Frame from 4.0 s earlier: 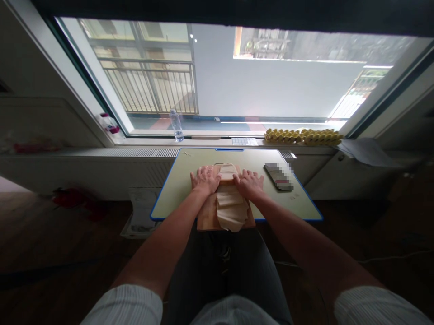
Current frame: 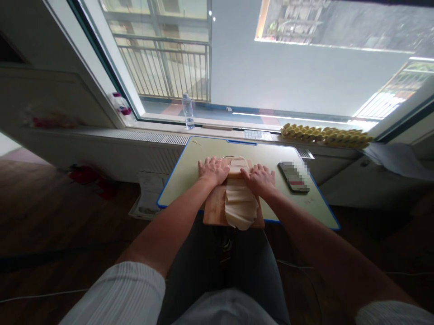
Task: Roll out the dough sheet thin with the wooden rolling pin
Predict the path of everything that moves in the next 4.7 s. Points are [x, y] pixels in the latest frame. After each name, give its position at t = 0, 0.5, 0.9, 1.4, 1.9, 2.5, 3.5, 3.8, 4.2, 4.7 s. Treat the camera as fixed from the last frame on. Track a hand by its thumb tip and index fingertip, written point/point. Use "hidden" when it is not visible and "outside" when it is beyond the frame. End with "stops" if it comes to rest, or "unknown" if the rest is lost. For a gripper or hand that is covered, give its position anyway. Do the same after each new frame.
wooden rolling pin: [235, 175] [235, 179] [235, 172] [234, 166] [235, 167] [234, 170] [234, 165] [234, 166] [234, 171] [234, 176]
left hand: [229, 166]/[222, 159] [229, 171]/[220, 163] [228, 159]/[221, 152] [225, 150]/[221, 149] [225, 152]/[221, 151] [225, 157]/[222, 156] [226, 148]/[221, 146] [226, 151]/[221, 150] [227, 160]/[222, 158] [226, 168]/[219, 161]
right hand: [242, 169]/[252, 170] [243, 176]/[254, 173] [241, 160]/[249, 163] [244, 149]/[247, 153] [244, 150]/[248, 153] [242, 156]/[249, 156] [242, 145]/[249, 151] [242, 149]/[250, 154] [244, 161]/[251, 161] [244, 171]/[253, 172]

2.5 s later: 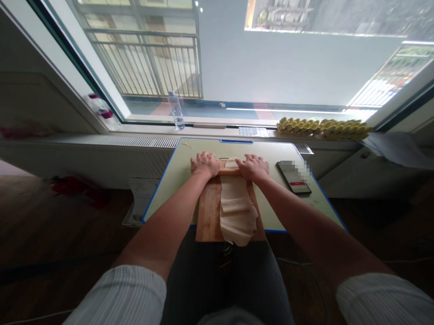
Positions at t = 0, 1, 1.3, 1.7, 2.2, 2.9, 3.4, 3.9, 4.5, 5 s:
left hand: [218, 159]/[215, 158] [219, 149]/[214, 147] [219, 153]/[214, 151] [220, 163]/[216, 161] [220, 172]/[212, 164] [221, 156]/[214, 152] [220, 147]/[213, 145] [220, 153]/[214, 153] [221, 166]/[215, 165] [219, 161]/[216, 159]
right hand: [237, 158]/[244, 156] [236, 145]/[245, 150] [236, 150]/[245, 153] [239, 163]/[247, 162] [240, 175]/[250, 174] [234, 156]/[243, 155] [233, 145]/[243, 148] [235, 153]/[244, 153] [238, 168]/[246, 168] [237, 164]/[242, 162]

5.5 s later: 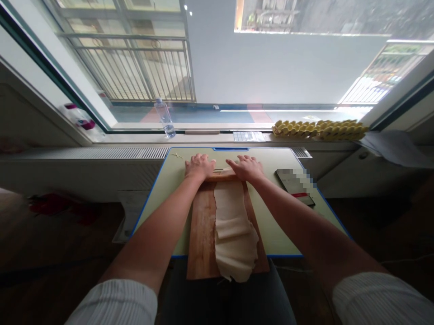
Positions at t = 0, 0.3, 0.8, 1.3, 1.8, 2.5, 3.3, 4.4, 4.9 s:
wooden rolling pin: [224, 178] [223, 177] [225, 185] [228, 203] [230, 180] [235, 158] [234, 158] [239, 150] [244, 153]
left hand: [214, 160]/[208, 158] [214, 157]/[208, 156] [217, 172]/[210, 165] [213, 209]/[214, 198] [212, 182]/[213, 169] [226, 170]/[224, 169] [230, 178]/[224, 176] [223, 185]/[225, 184] [227, 188]/[225, 186]
right hand: [227, 159]/[237, 158] [227, 156]/[238, 156] [231, 172]/[244, 165] [242, 208]/[251, 192] [247, 195]/[250, 194] [234, 175]/[239, 175] [235, 184]/[236, 180] [232, 176]/[237, 175] [236, 179]/[239, 178]

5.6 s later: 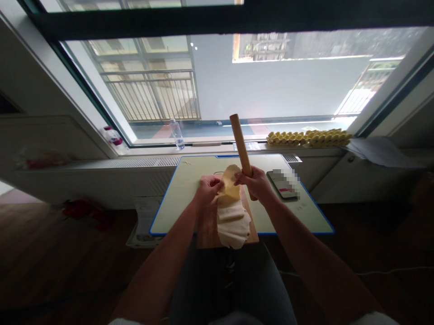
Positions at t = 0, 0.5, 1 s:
wooden rolling pin: [243, 153] [257, 151] [241, 162]
left hand: [228, 183]/[224, 185] [227, 200]/[224, 201] [225, 192]/[223, 195]
right hand: [234, 174]/[239, 174] [245, 187]/[253, 189] [234, 182]/[240, 182]

